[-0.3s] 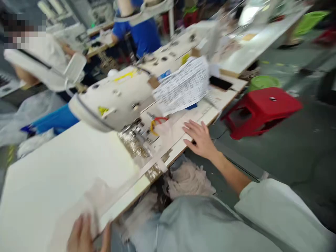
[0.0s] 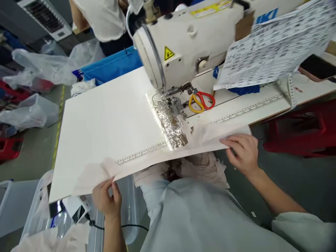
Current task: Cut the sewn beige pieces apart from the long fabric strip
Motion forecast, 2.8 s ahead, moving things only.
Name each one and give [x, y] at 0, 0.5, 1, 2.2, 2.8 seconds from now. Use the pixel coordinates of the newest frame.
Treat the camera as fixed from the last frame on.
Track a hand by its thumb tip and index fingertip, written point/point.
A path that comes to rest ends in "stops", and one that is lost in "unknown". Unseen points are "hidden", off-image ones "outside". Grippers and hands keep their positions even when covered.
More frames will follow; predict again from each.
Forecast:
long beige fabric piece: [165, 155] [163, 170] hidden hidden hidden
long beige fabric piece: hidden hidden hidden [197, 167] [186, 174]
left hand: [114, 182]/[112, 179] [134, 182]/[134, 176] [193, 182]/[192, 177] [193, 175]/[193, 177] [177, 167]/[181, 165]
right hand: [224, 145]/[219, 142] [200, 161]/[198, 162] [203, 178]/[204, 175] [203, 162]/[202, 165] [204, 183]/[194, 180]

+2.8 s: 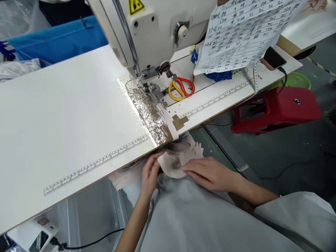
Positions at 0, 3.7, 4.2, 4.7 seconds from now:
long beige fabric piece: [171, 165] [164, 123] [165, 122] [149, 133]
right hand: [190, 171]/[180, 170] [205, 110]/[202, 100] [217, 98]/[213, 92] [202, 119]/[200, 108]

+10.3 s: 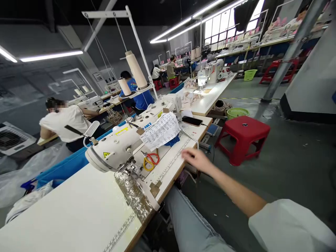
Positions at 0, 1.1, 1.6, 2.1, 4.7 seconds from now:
small white paper slip: hidden [193, 111] outside outside outside
right hand: [183, 155]/[180, 155] [201, 105]/[198, 109] outside outside [162, 200]/[166, 197]

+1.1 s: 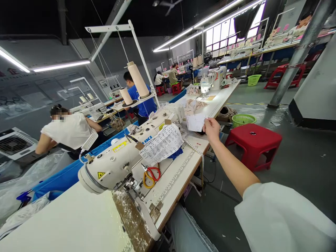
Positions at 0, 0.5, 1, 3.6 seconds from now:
small white paper slip: [196, 122] outside outside outside
right hand: [205, 116]/[201, 120] outside outside [162, 231]/[167, 225]

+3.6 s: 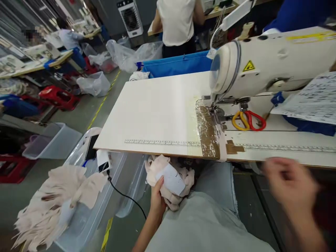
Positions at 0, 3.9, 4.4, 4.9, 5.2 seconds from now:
bundle of beige fabric pieces: [169, 182] [130, 189] [135, 187] [133, 199] [125, 198]
left hand: [162, 176]/[161, 169] [134, 188]/[134, 178] [138, 202]/[136, 200] [116, 201]/[118, 204] [117, 191]/[125, 194]

